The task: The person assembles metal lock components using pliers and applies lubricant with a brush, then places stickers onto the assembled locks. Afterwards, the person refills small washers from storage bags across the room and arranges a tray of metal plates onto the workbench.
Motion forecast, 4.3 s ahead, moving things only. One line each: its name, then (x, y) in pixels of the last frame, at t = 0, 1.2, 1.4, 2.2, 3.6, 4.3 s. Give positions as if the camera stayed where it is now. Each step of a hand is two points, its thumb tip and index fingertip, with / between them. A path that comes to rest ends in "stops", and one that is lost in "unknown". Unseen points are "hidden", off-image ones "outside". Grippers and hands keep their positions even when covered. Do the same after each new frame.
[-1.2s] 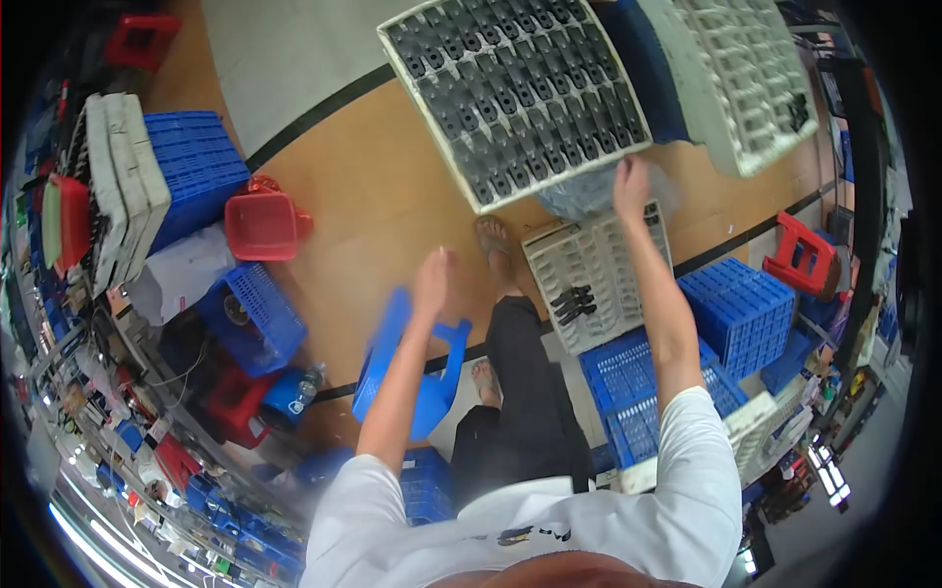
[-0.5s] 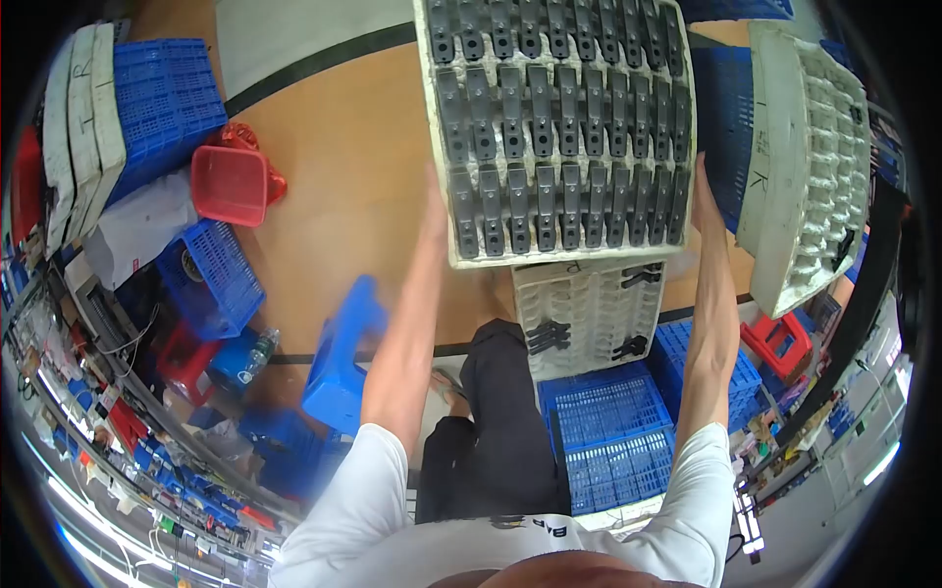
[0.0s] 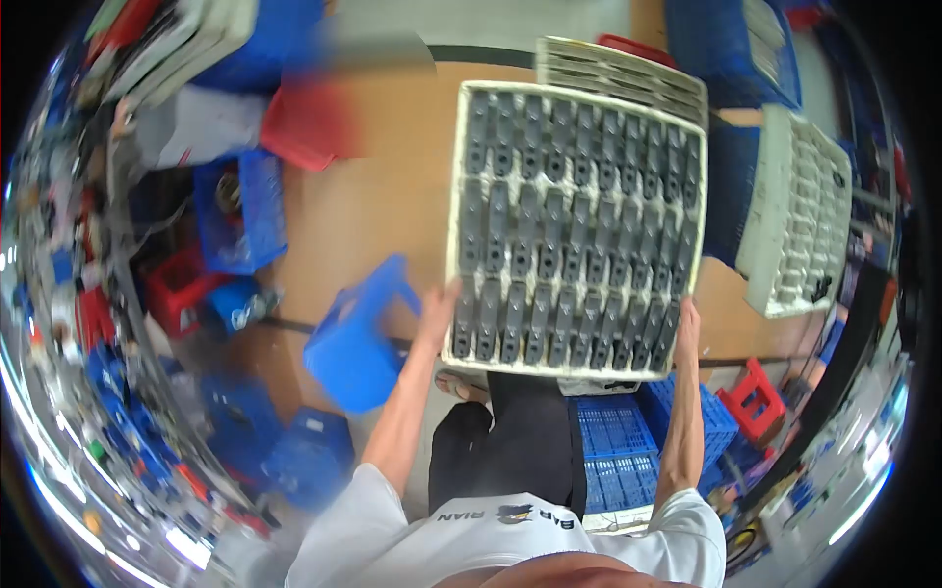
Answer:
white tray of dark metal lock parts: (577, 232) (493, 295) (485, 291) (409, 338) (380, 340) (380, 340)
left hand: (456, 281)/(460, 284) (466, 405)/(474, 383) (452, 395)/(458, 376) (286, 367)/(304, 360) (80, 276)/(99, 280) (96, 277)/(107, 278)
right hand: (686, 300)/(671, 299) (646, 171)/(634, 183) (644, 187)/(631, 202) (537, 365)/(527, 367) (115, 114)/(117, 91) (119, 113)/(112, 94)

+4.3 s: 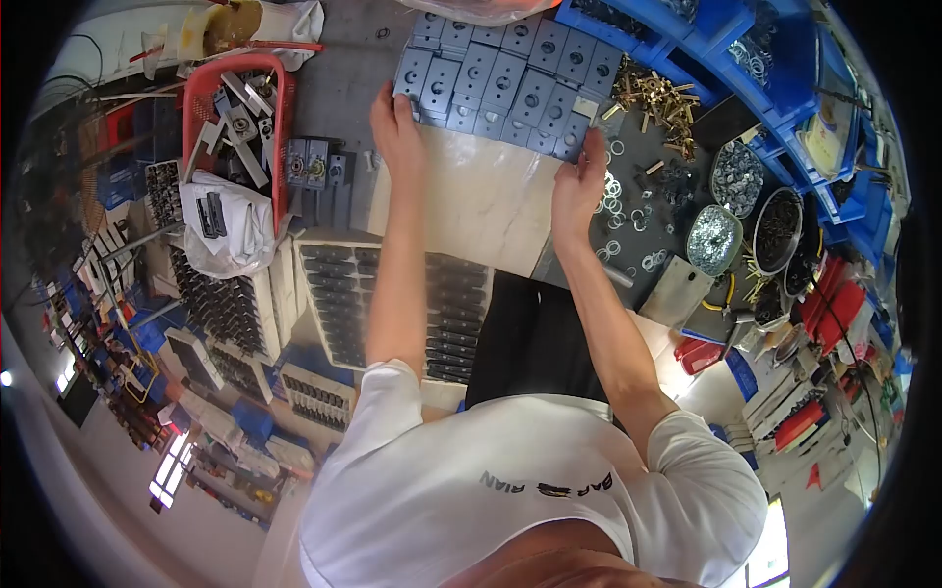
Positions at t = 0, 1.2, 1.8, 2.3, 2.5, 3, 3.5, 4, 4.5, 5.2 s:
batch of gray metal plates: (493, 97) (499, 93) (505, 104) (504, 106) (501, 107) (499, 103) (501, 112) (490, 117) (488, 123) (479, 145)
left hand: (399, 97)/(389, 85) (501, 87)/(441, 44) (498, 106)/(445, 62) (463, 84)/(420, 55) (455, 80)/(448, 57) (478, 83)/(474, 56) (476, 84)/(472, 66) (451, 52)/(467, 62) (444, 42)/(472, 76) (445, 74)/(465, 102)
right hand: (569, 168)/(594, 133) (504, 145)/(513, 103) (509, 168)/(518, 125) (568, 137)/(568, 96) (566, 109)/(549, 78) (541, 103)/(528, 71) (532, 99)/(512, 76) (545, 83)/(514, 86) (552, 73)/(506, 91) (537, 101)/(498, 119)

